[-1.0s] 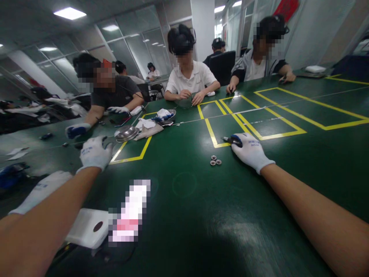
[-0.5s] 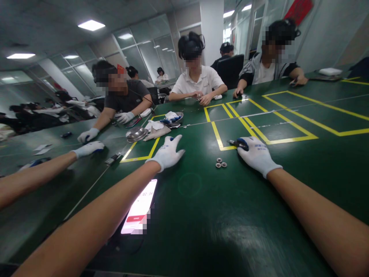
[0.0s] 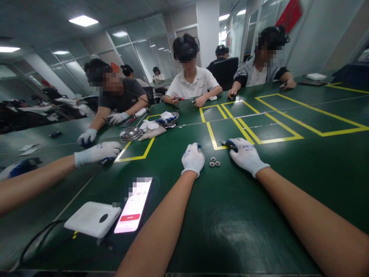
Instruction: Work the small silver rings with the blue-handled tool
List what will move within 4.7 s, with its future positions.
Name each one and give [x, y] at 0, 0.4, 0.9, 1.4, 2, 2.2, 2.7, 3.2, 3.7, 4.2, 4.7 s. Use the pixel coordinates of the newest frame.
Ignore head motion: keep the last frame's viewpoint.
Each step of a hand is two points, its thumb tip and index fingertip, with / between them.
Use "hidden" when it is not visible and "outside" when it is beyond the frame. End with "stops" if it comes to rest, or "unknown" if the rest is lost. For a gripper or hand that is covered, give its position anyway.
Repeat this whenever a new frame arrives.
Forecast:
black cylindrical device with silver end: [228, 144] [227, 144] [228, 145] [227, 144] [228, 144] [228, 144] [228, 144] [220, 146] [218, 148] [208, 146] [206, 148]
left hand: [199, 149]/[200, 147] [201, 149]/[195, 138] [158, 146]/[153, 145] [170, 143]/[162, 148] [230, 165]/[230, 158] [230, 166]/[232, 160] [232, 167]/[231, 154] [213, 153]/[211, 137] [213, 155]/[216, 139] [212, 150]/[211, 143] [211, 150]/[208, 144]
right hand: [231, 149]/[228, 141] [230, 149]/[227, 142] [229, 149]/[227, 142] [229, 149]/[227, 142] [230, 149]/[226, 142] [231, 150]/[226, 142] [231, 148]/[227, 141] [220, 145]/[220, 142] [214, 152]/[214, 143] [222, 161]/[223, 159] [222, 157]/[223, 159]

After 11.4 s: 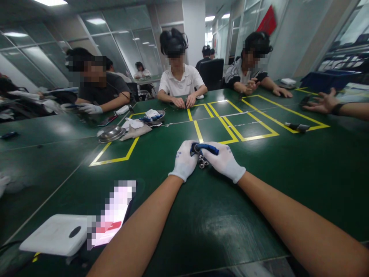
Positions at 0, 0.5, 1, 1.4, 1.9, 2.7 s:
black cylindrical device with silver end: [298, 127] [298, 127] [294, 126] [292, 128] [277, 132] [238, 143]
right hand: [202, 149]/[198, 145] [232, 134]/[232, 128] [289, 127]/[300, 126] [290, 132]/[299, 129] unknown

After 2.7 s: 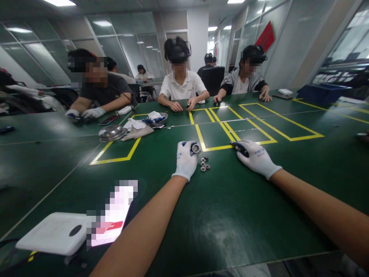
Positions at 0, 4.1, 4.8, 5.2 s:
black cylindrical device with silver end: [194, 148] [81, 164] stops
black cylindrical device with silver end: [240, 148] [224, 147] stops
right hand: [238, 152]/[235, 144] [218, 153]/[217, 144] [218, 151]/[217, 145] [221, 146]/[220, 142]

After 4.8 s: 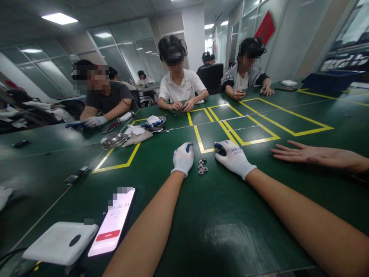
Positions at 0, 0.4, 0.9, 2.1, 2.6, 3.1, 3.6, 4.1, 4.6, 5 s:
black cylindrical device with silver end: [220, 149] [218, 149] [212, 151] [197, 146] [197, 147] [197, 148] [204, 151] [203, 151] [204, 149] [204, 152]
left hand: [191, 145]/[192, 144] [211, 155]/[207, 140] [211, 156]/[214, 142] [204, 150]/[198, 143] [203, 150]/[199, 143] [199, 151]/[197, 145] [207, 155]/[205, 149] [207, 154]/[206, 146] stops
right hand: [216, 152]/[216, 146] [218, 147]/[218, 143] [213, 150]/[212, 147] [209, 165]/[204, 162] [210, 162]/[206, 159] [213, 154]/[212, 153] [215, 154]/[211, 151] [212, 155]/[209, 153] stops

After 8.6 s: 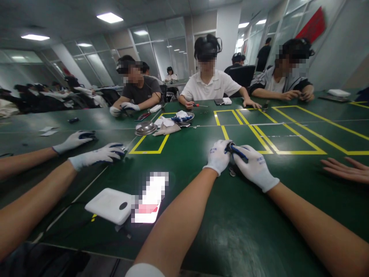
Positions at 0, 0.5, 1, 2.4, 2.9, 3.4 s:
black cylindrical device with silver end: [230, 147] [243, 151] stops
left hand: [230, 151]/[233, 143] [236, 155]/[241, 141] [238, 155]/[237, 141] [176, 144]/[170, 143] [147, 146]/[136, 148] [147, 147]/[137, 147]
right hand: [235, 155]/[231, 148] [236, 155]/[236, 146] [240, 151]/[238, 150] stops

